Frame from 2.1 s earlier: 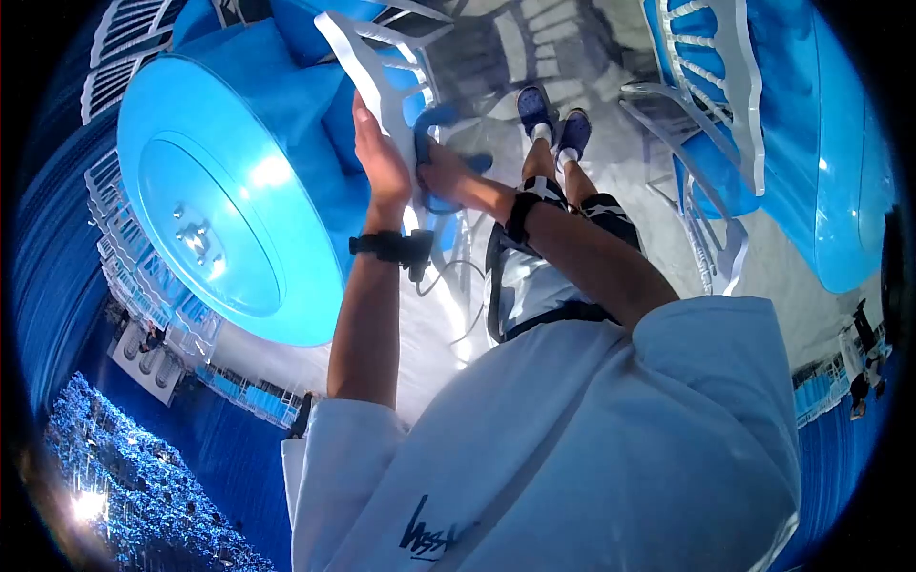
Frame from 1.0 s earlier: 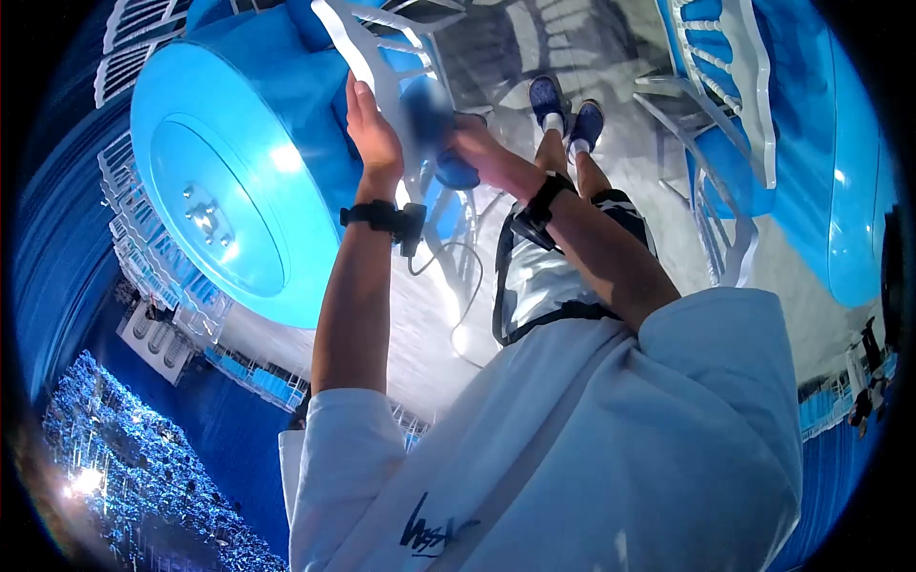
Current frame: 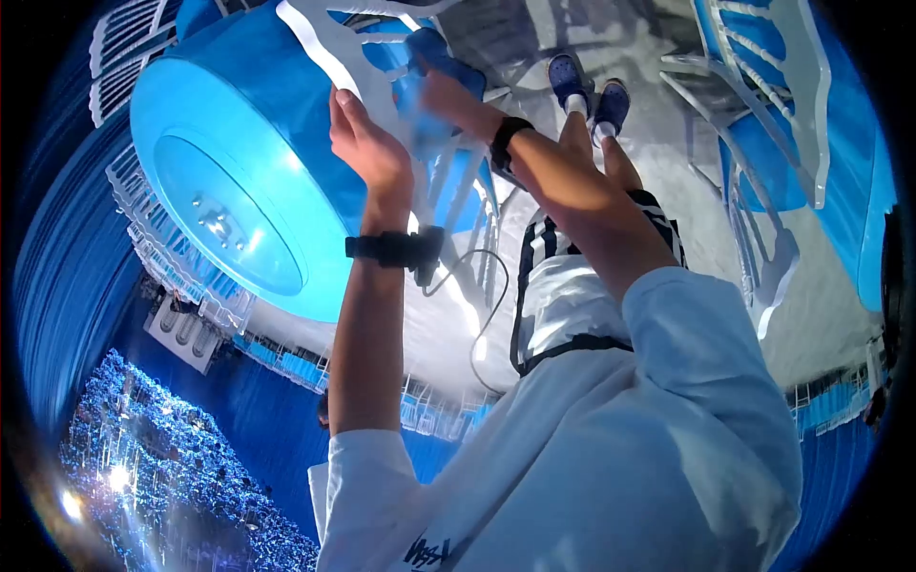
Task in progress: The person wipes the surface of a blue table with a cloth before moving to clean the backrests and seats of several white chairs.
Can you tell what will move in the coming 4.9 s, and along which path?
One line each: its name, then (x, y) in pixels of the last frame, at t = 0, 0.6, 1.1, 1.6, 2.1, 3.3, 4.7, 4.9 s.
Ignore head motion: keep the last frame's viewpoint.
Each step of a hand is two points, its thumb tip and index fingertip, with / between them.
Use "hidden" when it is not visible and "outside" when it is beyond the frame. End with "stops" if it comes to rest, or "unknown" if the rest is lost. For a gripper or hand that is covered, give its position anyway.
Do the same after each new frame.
blue and grey cleaning cloth: (437, 69) (427, 74) (486, 111) (454, 123) (456, 174) (503, 177) (482, 129) (507, 150)
left hand: (340, 92)/(356, 74) (342, 89)/(367, 89) stops
right hand: (415, 103)/(416, 77) (420, 92)/(424, 83) (475, 132)/(459, 117) (440, 138)/(431, 123) (457, 182)/(436, 150) (512, 163)/(500, 165) (489, 133)/(479, 126) (481, 149)/(477, 144)

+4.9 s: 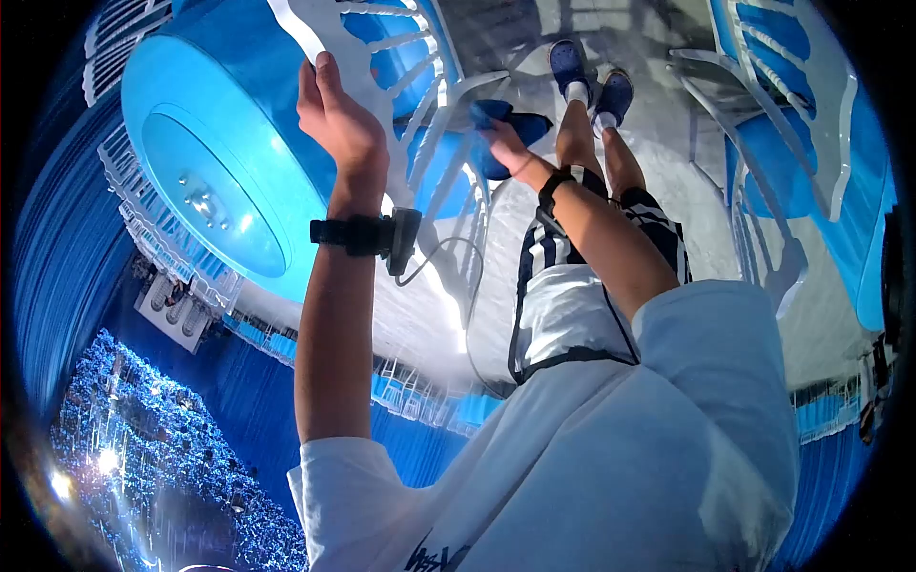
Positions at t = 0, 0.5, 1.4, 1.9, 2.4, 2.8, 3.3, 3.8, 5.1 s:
blue and grey cleaning cloth: (501, 133) (463, 133) (455, 130) (449, 157) (515, 81) (448, 39) (470, 33) (451, 38) (769, 439)
left hand: (318, 57)/(342, 52) (314, 57)/(340, 51) (315, 55)/(339, 53) (314, 57)/(341, 54) (318, 52)/(343, 57) (330, 51)/(353, 56) (337, 48)/(355, 56) (335, 48)/(350, 56) (346, 68)/(335, 70)
right hand: (473, 131)/(469, 126) (445, 140)/(439, 136) (431, 143)/(427, 142) (444, 164)/(433, 162) (514, 67)/(504, 62) (447, 63)/(431, 41) (457, 65)/(435, 50) (452, 70)/(434, 46) (766, 485)/(780, 493)

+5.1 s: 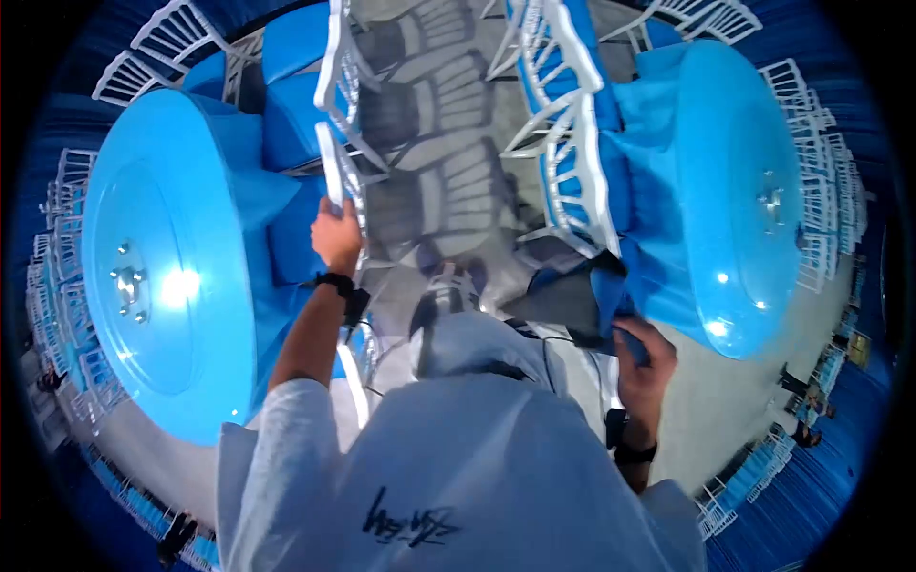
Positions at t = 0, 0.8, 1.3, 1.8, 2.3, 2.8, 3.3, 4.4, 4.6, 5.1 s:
blue and grey cleaning cloth: (575, 299) (606, 280) (646, 137) (577, 132) (567, 128) (600, 131) (623, 172) (605, 163) (613, 192) (617, 265)
left hand: (348, 201)/(334, 202) (348, 207)/(337, 197) (351, 208)/(336, 194) (347, 214)/(332, 204) (338, 234)/(328, 228) (454, 49)/(438, 51) (568, 50)/(570, 57) (631, 121)/(623, 130) (621, 125)/(610, 127) (599, 129)/(590, 120)
right hand: (611, 334)/(616, 319) (691, 254)/(689, 245) (605, 159)/(600, 143) (571, 125)/(590, 125) (555, 113)/(569, 119) (580, 110)/(589, 103) (597, 188)/(618, 179) (566, 134)/(582, 123) (580, 171)/(593, 168) (589, 233)/(593, 235)

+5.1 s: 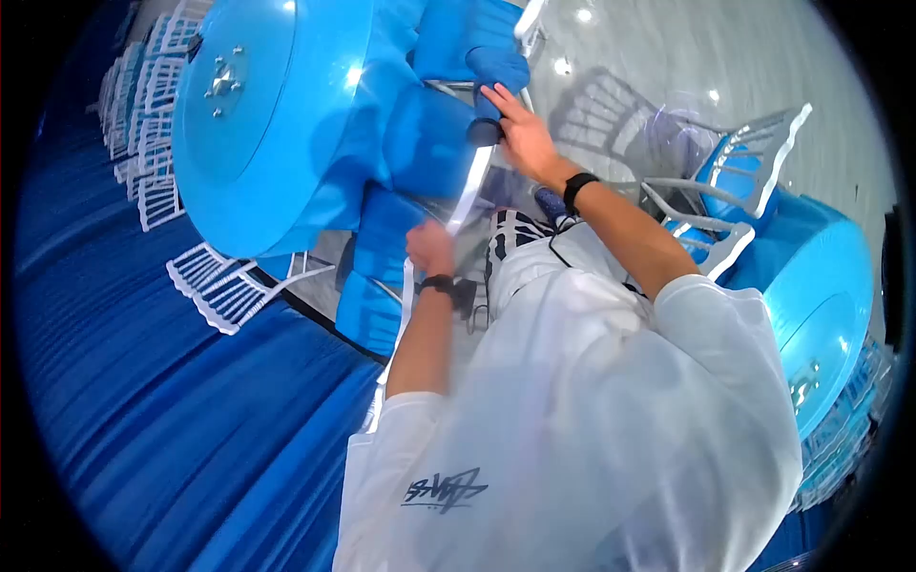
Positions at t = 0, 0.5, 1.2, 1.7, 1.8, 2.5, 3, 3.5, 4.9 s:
blue and grey cleaning cloth: (495, 89) (503, 120) (500, 88) (499, 67) (500, 83) (483, 138) (467, 195) (434, 256) (373, 374)
left hand: (428, 222)/(430, 232) (428, 223)/(430, 233) (432, 230)/(433, 230) (426, 227)/(433, 233) (428, 227)/(434, 234) (435, 225)/(435, 233) (443, 220)/(437, 227) (413, 251)/(426, 241) (359, 394)/(371, 407)
right hand: (510, 136)/(505, 132) (489, 195)/(496, 192) (471, 115)/(494, 99) (478, 90)/(498, 80) (480, 101)/(503, 85) (463, 182)/(484, 177) (441, 220)/(457, 226) (409, 276)/(405, 271) (375, 346)/(367, 348)

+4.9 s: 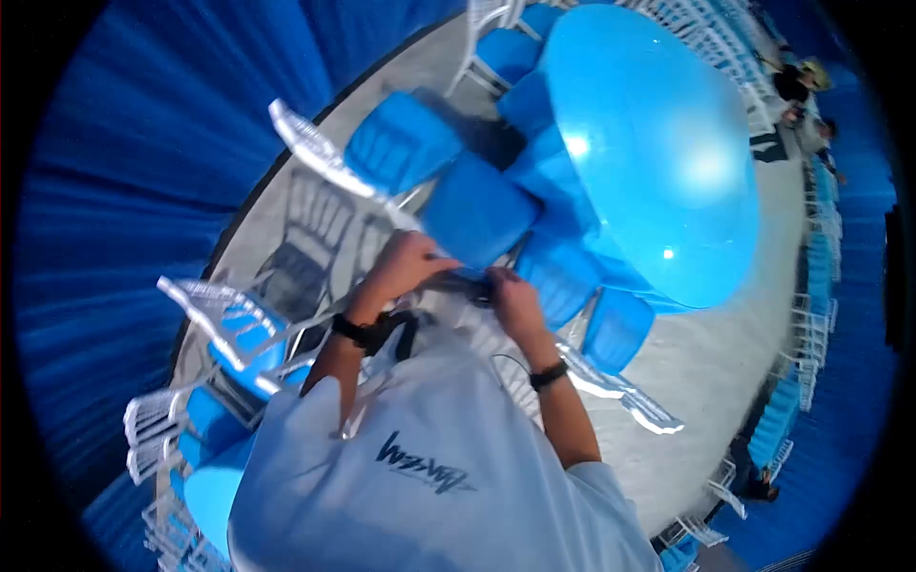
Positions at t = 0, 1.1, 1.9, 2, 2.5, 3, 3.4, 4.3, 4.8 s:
blue and grey cleaning cloth: (469, 285) (446, 253) (444, 259) (448, 259) (449, 265) (439, 256) (431, 255) (426, 248) (411, 241)
left hand: (454, 267)/(422, 264) (401, 204)/(399, 201) (422, 251)/(433, 227) (419, 256)/(433, 237) (434, 267)/(435, 262) (439, 269)/(438, 263) (443, 269)/(440, 263) (419, 256)/(426, 245) (406, 232)/(412, 228)
right hand: (494, 290)/(490, 275) (502, 267)/(498, 260) (476, 297)/(492, 264) (460, 300)/(480, 265) (462, 292)/(468, 283) (461, 288)/(469, 256) (456, 283)/(465, 276) (448, 276)/(456, 250) (432, 262)/(436, 241)

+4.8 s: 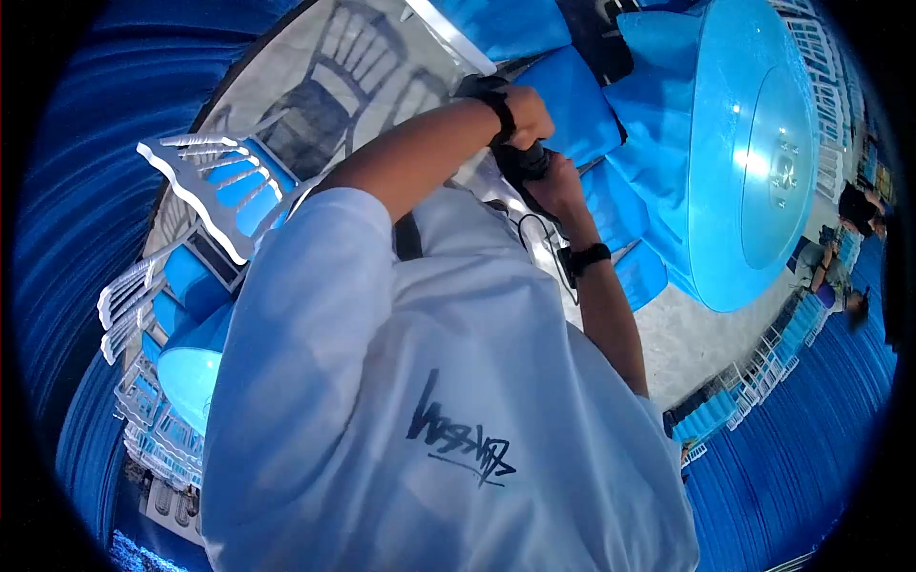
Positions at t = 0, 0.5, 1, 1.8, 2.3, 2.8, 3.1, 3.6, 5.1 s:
blue and grey cleaning cloth: (512, 146) (531, 165) (567, 213) (586, 247) (552, 328) (571, 399) (581, 421) (624, 408) (644, 405)
left hand: (515, 135)/(522, 132) (534, 151)/(548, 143) (555, 201)/(564, 198) (571, 250)/(588, 244) (541, 309)/(550, 301) (580, 398)/(590, 396) (602, 412)/(609, 411) (645, 402)/(654, 404) (641, 407)/(657, 406)
right hand: (529, 180)/(540, 156) (536, 183)/(554, 152) (579, 247)/(588, 231) (585, 264)/(599, 246) (559, 347)/(567, 337) (550, 408)/(557, 404) (554, 432)/(559, 429) (597, 422)/(601, 419) (602, 429)/(605, 424)

